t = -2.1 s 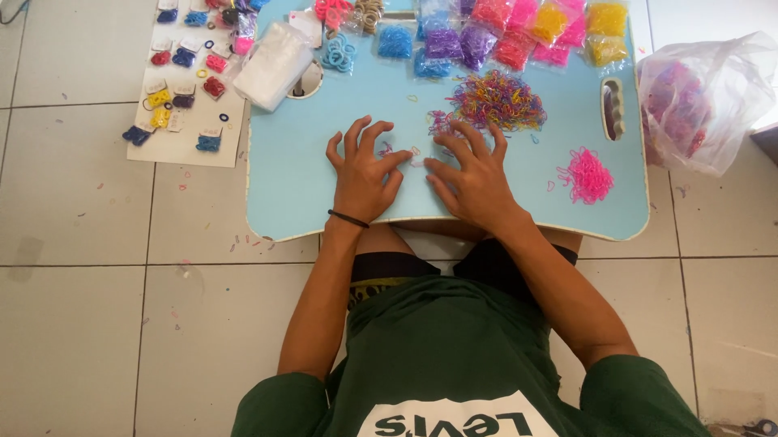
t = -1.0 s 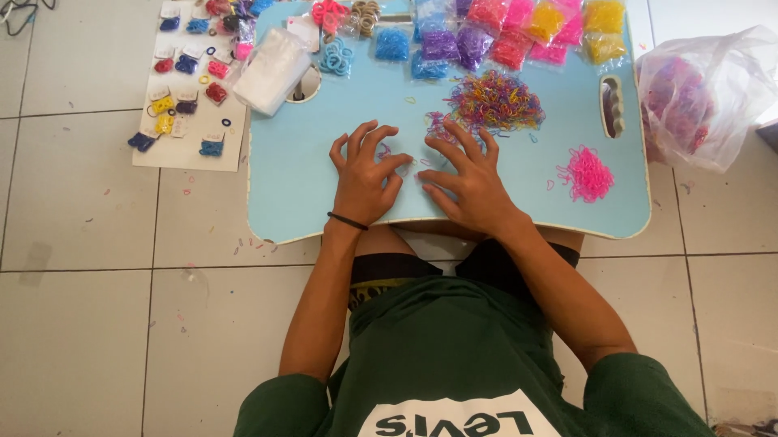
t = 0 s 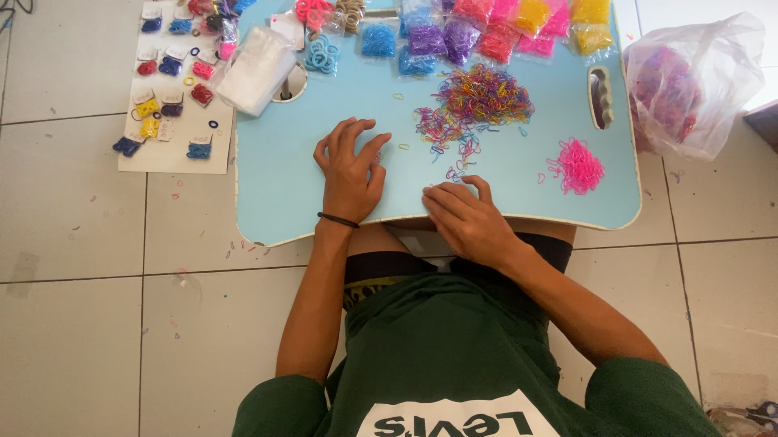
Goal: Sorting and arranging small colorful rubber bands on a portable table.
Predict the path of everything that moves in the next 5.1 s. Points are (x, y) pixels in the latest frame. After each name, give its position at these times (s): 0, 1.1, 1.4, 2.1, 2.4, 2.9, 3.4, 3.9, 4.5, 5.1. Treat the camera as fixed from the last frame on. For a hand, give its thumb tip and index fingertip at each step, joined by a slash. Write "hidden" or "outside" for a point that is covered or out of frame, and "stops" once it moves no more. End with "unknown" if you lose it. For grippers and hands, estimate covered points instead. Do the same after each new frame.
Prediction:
small cluster of mixed rubber bands: hidden (372, 155) (386, 161) (388, 155) (389, 154) (381, 158) (391, 155) stops
left hand: (369, 162)/(389, 138) (347, 158)/(363, 152) (364, 163)/(382, 151) (360, 163)/(385, 154) (357, 164)/(382, 158) (345, 163)/(369, 149) (363, 165)/(376, 159) (383, 160)/(380, 157) (381, 155)/(373, 148) (333, 137)/(344, 132)
right hand: (429, 214)/(422, 200) (467, 176)/(462, 165) (403, 173)/(398, 154) (410, 185)/(404, 166) (403, 175)/(400, 156) (397, 176)/(393, 158) (396, 167)/(395, 163) (401, 172)/(398, 167) (405, 173)/(400, 169) (393, 192)/(385, 187)

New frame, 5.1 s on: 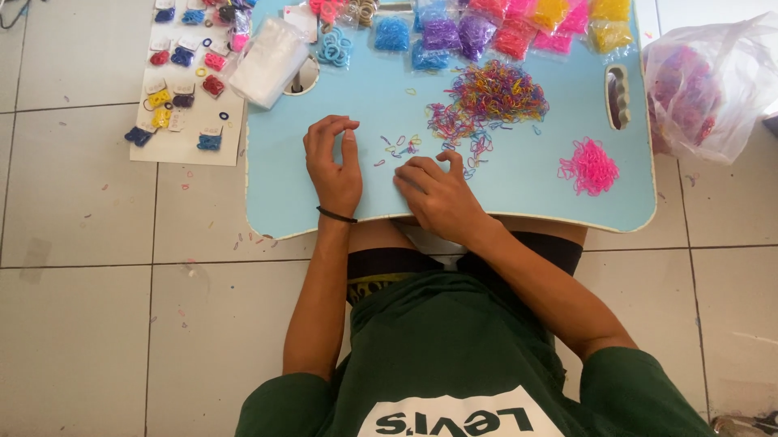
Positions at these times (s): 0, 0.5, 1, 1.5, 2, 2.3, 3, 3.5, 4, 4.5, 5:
left hand: (345, 131)/(356, 126) (347, 133)/(357, 127) (349, 133)/(358, 126) (350, 132)/(358, 124) (352, 130)/(360, 123) (362, 132)/(369, 125) (391, 146)/(397, 135) (367, 156)/(373, 143) (412, 184)/(423, 150) (420, 179)/(423, 140) (414, 157)/(417, 129)
right hand: (404, 188)/(396, 183) (437, 181)/(425, 172) (451, 179)/(444, 182) (457, 203)/(451, 197) (557, 182)/(550, 183) (608, 167)/(603, 162) (443, 180)/(444, 141) (452, 170)/(450, 134) (453, 169)/(452, 133) (445, 184)/(442, 150) (462, 152)/(474, 119)

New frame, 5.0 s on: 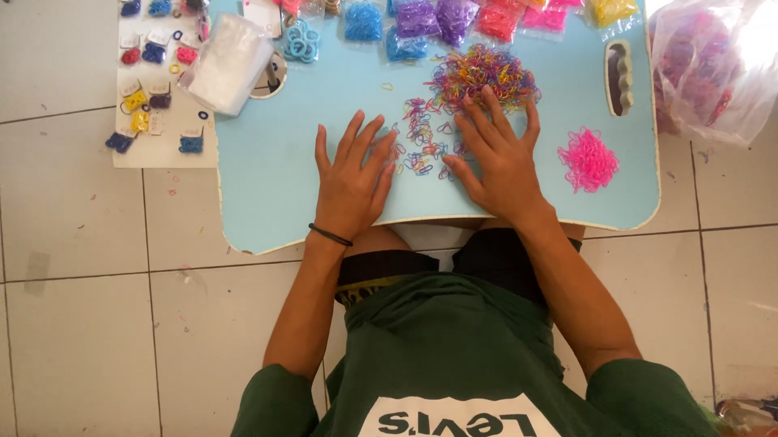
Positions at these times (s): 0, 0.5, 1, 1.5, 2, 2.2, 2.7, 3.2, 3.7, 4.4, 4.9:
pile of multicolored rubber bands: (481, 85) (473, 95) (459, 108) (457, 107) (459, 111) (460, 111) (450, 117) (430, 124) (436, 130) stops
left hand: (392, 162)/(393, 132) (381, 155)/(378, 123) (384, 158)/(381, 128) (386, 158)/(382, 125) (439, 143)/(449, 100) (438, 151)/(444, 105) (431, 154)/(438, 109) (383, 86)/(393, 61) (418, 132)/(431, 95) (406, 121)/(415, 90) (407, 122)/(417, 96)
right hand: (443, 155)/(455, 117) (450, 148)/(462, 109) (467, 124)/(490, 68) (431, 183)/(426, 134) (453, 176)/(457, 137) (459, 166)/(466, 128) (452, 174)/(456, 129) (437, 136)/(438, 86) (448, 163)/(448, 112) (443, 119)/(456, 76) (469, 82)/(462, 49)

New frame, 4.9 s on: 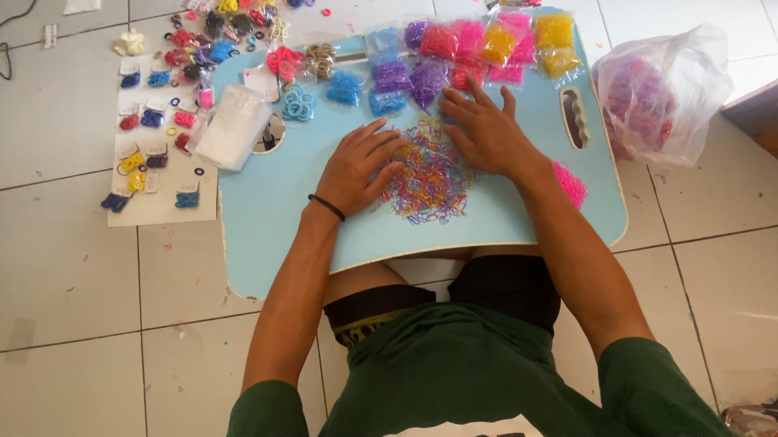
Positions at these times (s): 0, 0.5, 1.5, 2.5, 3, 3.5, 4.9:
pile of multicolored rubber bands: (425, 174) (424, 174) (425, 174) (425, 174) (414, 177) (409, 183) (420, 189)
left hand: (398, 164)/(405, 142) (395, 160)/(401, 137) (388, 154)/(396, 134) (386, 152)/(392, 135) (383, 151)/(391, 133) (377, 146)/(383, 130) (386, 146)/(374, 107)
right hand: (449, 127)/(440, 100) (466, 149)/(441, 126) (474, 126)/(477, 105) (477, 113)/(484, 110) (411, 154)/(408, 130) (389, 167)/(385, 141) (383, 160)/(382, 136)

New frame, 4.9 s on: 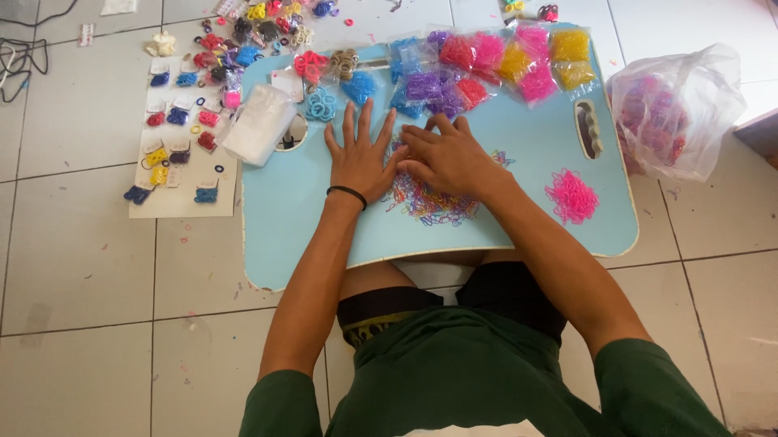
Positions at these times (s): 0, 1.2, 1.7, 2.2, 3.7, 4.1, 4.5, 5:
pile of multicolored rubber bands: (434, 191) (430, 187) (417, 188) (430, 190) (424, 194) (434, 196) (418, 179) (383, 190)
pile of pink rubber bands: (571, 197) (571, 197) (571, 197) (580, 191) (544, 166) (541, 165) (537, 161) (545, 156)
left hand: (403, 147)/(394, 109) (411, 156)/(424, 136) (400, 148)/(419, 138) (400, 147)/(418, 136) (387, 137)/(402, 136) (462, 209)/(446, 153) (437, 193)/(442, 163) (388, 192)/(384, 157)
right hand: (401, 160)/(400, 137) (425, 214)/(452, 148) (409, 195)/(420, 148) (557, 204)/(591, 171) (516, 161)/(513, 139) (515, 164)/(514, 140) (511, 166)/(512, 140) (489, 195)/(499, 150)

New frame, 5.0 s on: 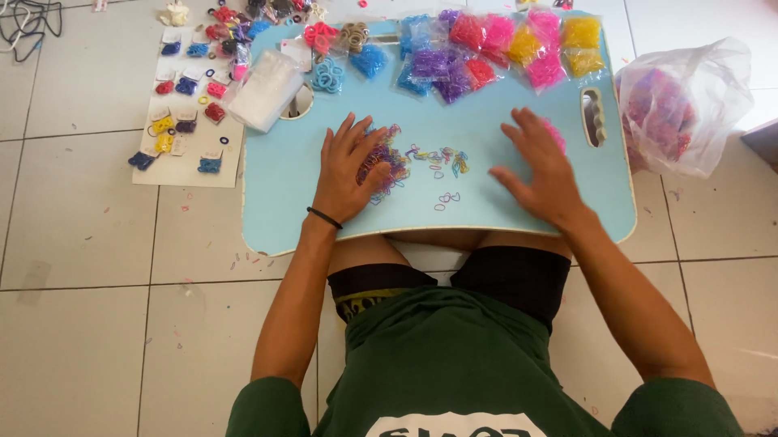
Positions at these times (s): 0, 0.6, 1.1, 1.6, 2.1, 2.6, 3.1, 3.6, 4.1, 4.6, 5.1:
pile of multicolored rubber bands: (382, 164) (372, 171) (365, 163) stops
left hand: (386, 162)/(385, 128) (354, 139)/(352, 113) (323, 134)/(335, 114) (359, 84)/(374, 93) (354, 65)/(362, 96) stops
right hand: (486, 171)/(498, 126) (347, 211)/(350, 124) (377, 137)/(360, 113) (397, 174)/(391, 142) (454, 127)/(450, 121) (402, 176)/(397, 151) (410, 163)/(410, 150) (423, 149)/(428, 135) (422, 152)/(426, 151) (408, 179)/(413, 174) (401, 190)/(396, 167)

